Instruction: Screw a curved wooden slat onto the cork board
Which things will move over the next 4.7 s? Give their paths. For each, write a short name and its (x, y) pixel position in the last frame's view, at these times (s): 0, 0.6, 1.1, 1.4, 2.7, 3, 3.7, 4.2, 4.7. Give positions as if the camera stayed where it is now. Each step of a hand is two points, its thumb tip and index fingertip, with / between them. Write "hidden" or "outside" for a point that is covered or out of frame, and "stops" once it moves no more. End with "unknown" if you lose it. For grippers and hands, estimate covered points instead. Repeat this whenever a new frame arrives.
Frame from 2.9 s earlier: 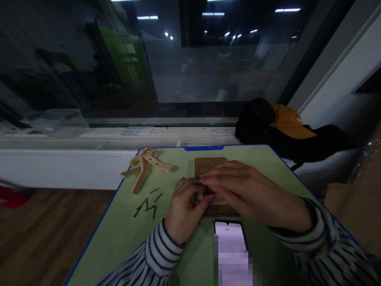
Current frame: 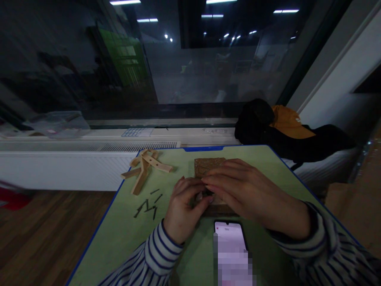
left hand: (209, 197)/(209, 191) (209, 197)/(214, 191) (208, 196)/(209, 192) (208, 197)/(209, 192) (209, 195)/(212, 191) (209, 198)/(213, 191) (209, 197)/(213, 191) (209, 197)/(212, 190) (201, 208)/(202, 184)
right hand: (210, 191)/(202, 187) (211, 193)/(204, 189) (209, 192)/(202, 188) (213, 194)/(204, 191) (214, 192)/(204, 189) (212, 193)/(204, 188) (213, 192)/(207, 194) (210, 193)/(203, 189) (212, 196)/(206, 192)

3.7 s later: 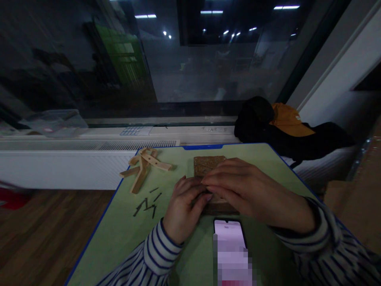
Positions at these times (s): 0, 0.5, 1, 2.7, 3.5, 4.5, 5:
small black screwdriver: (206, 190) (205, 191) (205, 187) hidden (201, 184) (202, 184) hidden
left hand: (208, 195)/(212, 189) (208, 196)/(211, 189) (200, 207)/(201, 183) (195, 207)/(202, 192) (198, 204)/(202, 192) (197, 201)/(201, 191) (210, 196)/(210, 190)

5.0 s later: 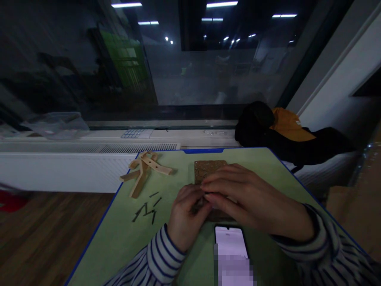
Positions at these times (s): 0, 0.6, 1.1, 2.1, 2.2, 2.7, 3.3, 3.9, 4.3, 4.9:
small black screwdriver: hidden hidden hidden hidden (207, 199) (208, 197) (211, 192) stops

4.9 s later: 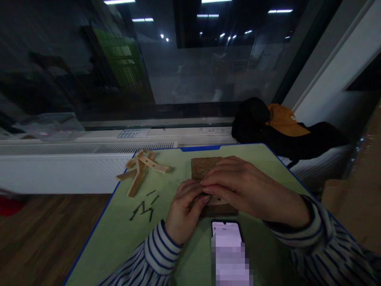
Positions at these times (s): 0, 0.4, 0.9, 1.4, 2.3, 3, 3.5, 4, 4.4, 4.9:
small black screwdriver: (206, 184) (205, 183) (204, 185) (203, 187) (202, 192) (202, 192) (201, 193) (203, 190) (204, 188) (204, 191)
right hand: (207, 191)/(202, 190) (206, 189)/(194, 182) (205, 191)/(198, 190) (208, 193)/(194, 188) (206, 191)/(197, 188) (204, 192)/(196, 188) (207, 194)/(193, 189) (204, 192)/(200, 192) (205, 197)/(194, 185) (206, 192)/(198, 188)

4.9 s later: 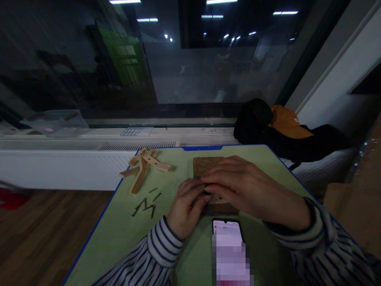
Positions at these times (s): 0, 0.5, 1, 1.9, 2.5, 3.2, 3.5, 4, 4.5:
curved wooden slat: (214, 199) (213, 200) (213, 199) (207, 197) stops
left hand: (208, 196)/(211, 191) (206, 194)/(207, 190) (206, 196)/(210, 193) (203, 205)/(203, 184) (201, 203)/(202, 189) stops
right hand: (208, 190)/(201, 186) (206, 192)/(198, 182) (206, 192)/(199, 190) (207, 195)/(197, 195) (203, 196)/(196, 191) (206, 190)/(197, 188) (206, 190)/(197, 188) (205, 190)/(195, 189) (206, 191)/(192, 187)

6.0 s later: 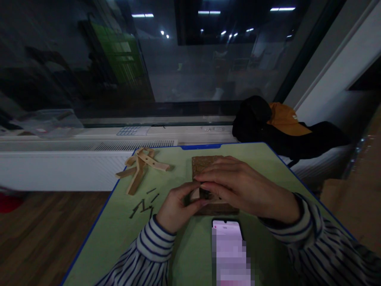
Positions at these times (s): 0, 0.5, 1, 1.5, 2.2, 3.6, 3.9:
left hand: (206, 201)/(207, 187) (205, 201)/(206, 187) (204, 198)/(207, 185) (205, 198)/(207, 192) (209, 194)/(211, 188) stops

